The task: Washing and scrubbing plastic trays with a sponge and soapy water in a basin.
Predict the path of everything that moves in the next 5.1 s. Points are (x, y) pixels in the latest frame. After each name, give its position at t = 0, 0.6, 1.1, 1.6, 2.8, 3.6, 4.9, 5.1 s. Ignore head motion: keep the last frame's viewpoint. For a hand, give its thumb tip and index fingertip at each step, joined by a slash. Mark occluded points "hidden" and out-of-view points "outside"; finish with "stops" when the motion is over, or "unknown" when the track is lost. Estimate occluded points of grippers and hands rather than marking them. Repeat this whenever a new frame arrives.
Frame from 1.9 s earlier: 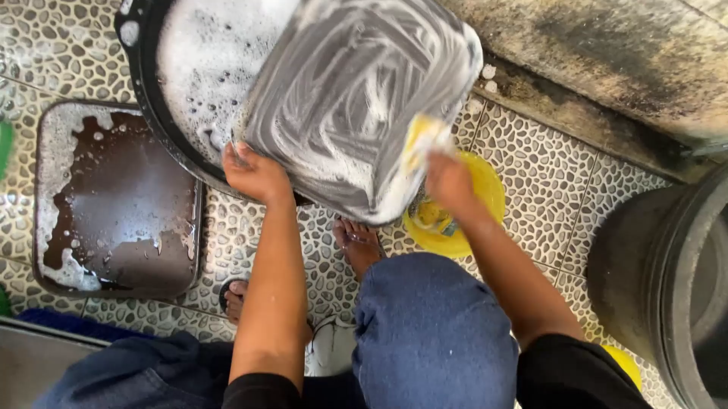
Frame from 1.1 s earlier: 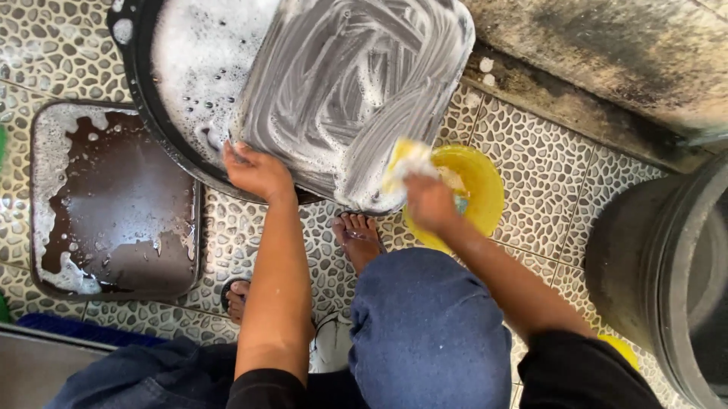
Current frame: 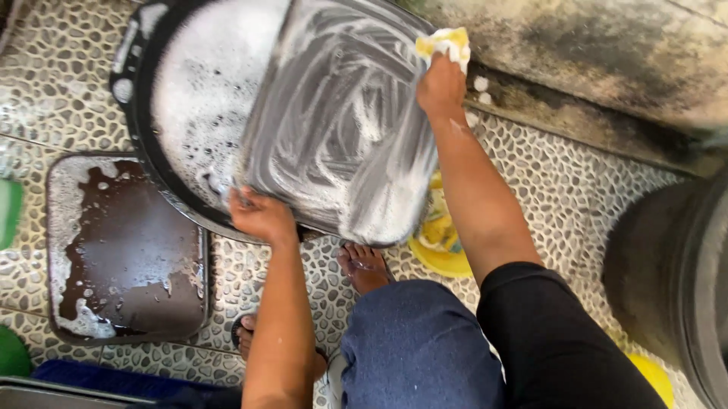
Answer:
gray-green plastic tray: (344, 119) (355, 117) (361, 117) (365, 118) (369, 122) (324, 113) (266, 179) (267, 177)
yellow sponge: (444, 47) (296, 15) (294, 112) (311, 198) (427, 178) (531, 111) (284, 207) (277, 219)
left hand: (245, 192)/(233, 189) (253, 192)/(242, 190) (254, 183)/(249, 180) (246, 187)/(243, 182) (341, 212)/(335, 187) (307, 121)/(309, 105) (186, 248)/(193, 258) (182, 250)/(190, 264)
right hand: (440, 77)/(432, 72) (319, 39)/(292, 21) (317, 138)/(304, 123) (334, 221)/(321, 219) (447, 197)/(442, 180) (549, 121)/(551, 97) (289, 235)/(288, 210) (279, 249)/(268, 227)

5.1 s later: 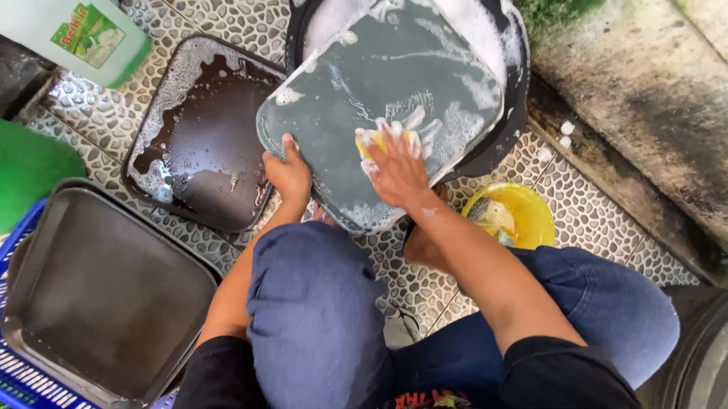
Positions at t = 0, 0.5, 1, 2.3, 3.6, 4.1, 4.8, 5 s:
gray-green plastic tray: (381, 108) (389, 86) (388, 82) (397, 80) (379, 89) stops
yellow sponge: (381, 143) (340, 117) (325, 45) (363, 180) (463, 23) (455, 38) (493, 67) (453, 106)
left hand: (287, 138)/(282, 156) (286, 97)/(290, 118) (289, 99)/(290, 122) (280, 108)/(291, 114) (297, 111)/(284, 139) (307, 128)/(287, 132) stops
right hand: (372, 168)/(368, 147) (332, 140)/(321, 113) (320, 62)/(308, 43) (363, 206)/(338, 198) (447, 21)/(460, 7) (438, 57)/(444, 40) (464, 77)/(489, 63) (420, 121)/(445, 105)

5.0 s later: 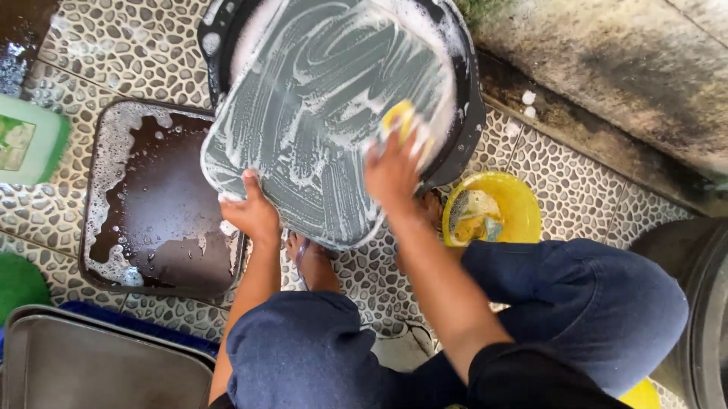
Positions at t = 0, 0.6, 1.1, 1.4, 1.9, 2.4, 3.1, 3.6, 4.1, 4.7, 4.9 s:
gray-green plastic tray: (324, 119) (328, 125) (322, 125) (326, 118) (318, 113) (316, 119) (317, 108) (314, 137) (311, 134) (312, 131) (315, 125)
yellow sponge: (402, 125) (409, 95) (420, 109) (383, 181) (361, 202) (320, 219) (298, 202) (310, 142) (344, 82) (324, 36) (264, 61)
left hand: (256, 183)/(240, 190) (244, 176)/(243, 195) (252, 179)/(231, 191) (253, 177)/(236, 187) (248, 182)/(242, 192) (254, 181)/(246, 189) (245, 183)/(239, 192) (227, 179)/(228, 211) (213, 162)/(219, 186) (230, 160)/(205, 177) (237, 163)/(211, 179)
right hand: (371, 149)/(394, 125) (379, 116)/(405, 87) (386, 134)/(416, 112) (345, 211)/(372, 191) (333, 233)/(350, 207) (320, 238)/(314, 233) (307, 225)/(298, 212) (317, 164)/(309, 149) (344, 109)/(336, 81) (314, 60)/(314, 50) (252, 92)/(241, 63)

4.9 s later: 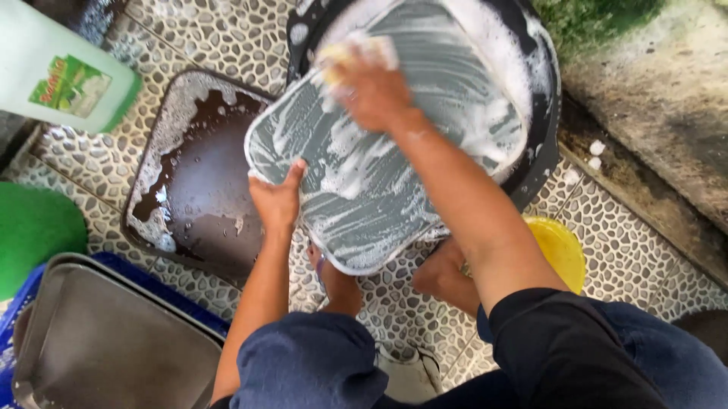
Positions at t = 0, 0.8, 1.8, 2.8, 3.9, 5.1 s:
gray-green plastic tray: (384, 136) (381, 142) (390, 140) (385, 150) (390, 139) (397, 129)
yellow sponge: (350, 62) (436, 5) (386, 80) (385, 41) (339, 70) (380, 219)
left hand: (301, 159)/(269, 168) (296, 155)/(278, 168) (297, 149)/(266, 173) (275, 190)/(277, 201) (313, 186)/(298, 208) (301, 199)/(305, 213)
right hand: (331, 91)/(327, 60) (412, 18)/outside (362, 100)/(359, 75) (372, 78)/(363, 38) (325, 100)/(323, 87) (371, 250)/(361, 227)

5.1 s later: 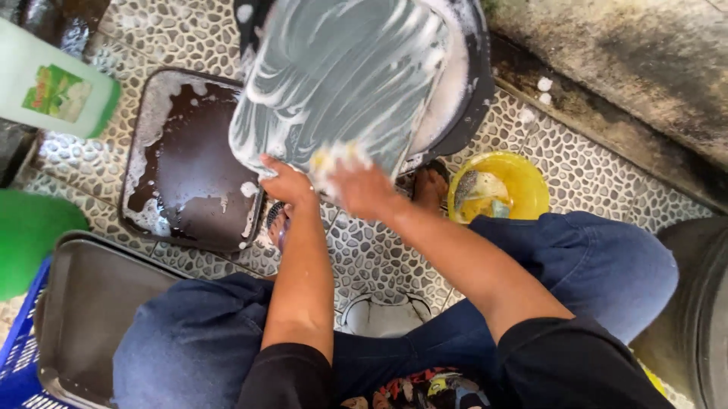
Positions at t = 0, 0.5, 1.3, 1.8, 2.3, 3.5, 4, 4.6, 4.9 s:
gray-green plastic tray: (341, 82) (334, 89) (343, 85) (346, 89) (351, 102) (358, 98) (351, 90) (349, 96) (346, 96)
yellow sponge: (338, 162) (510, 134) (477, 178) stops
left hand: (265, 157)/(275, 175) (288, 136)/(271, 153) (317, 115)/(280, 128) (347, 101)/(323, 77) (329, 84)/(325, 63) (299, 97)/(295, 77) (282, 111)/(269, 89) (280, 106)/(250, 98) (288, 106)/(245, 101)
right hand: (337, 195)/(326, 178) (486, 136)/(519, 134) (447, 65)/(437, 44) (413, 62)/(420, 38) (336, 102)/(321, 79) (384, 62)/(385, 64) (350, 117)/(343, 105) (337, 113)/(334, 111) (378, 116)/(363, 91)

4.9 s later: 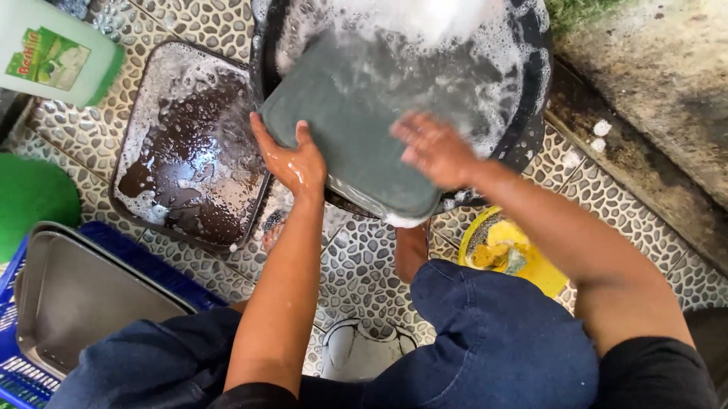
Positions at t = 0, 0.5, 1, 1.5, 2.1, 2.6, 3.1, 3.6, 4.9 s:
gray-green plastic tray: (370, 123) (373, 119) (373, 120) (366, 122) (372, 125) (365, 120) (365, 118) (353, 127) (352, 154)
left hand: (301, 124)/(252, 111) (279, 124)/(249, 113) (297, 122)/(253, 114) (282, 126)/(256, 117) (288, 127)/(254, 117) (297, 127)/(255, 117) (291, 128)/(255, 122) (301, 141)/(269, 141) (252, 164)/(212, 166)
right hand: (401, 159)/(389, 127) (328, 136)/(318, 115) (442, 116)/(438, 107) (391, 121)/(387, 123) (373, 135)/(370, 136) (431, 108)/(433, 102) (369, 180)/(348, 151) (369, 129)/(370, 91) (454, 85)/(453, 84)

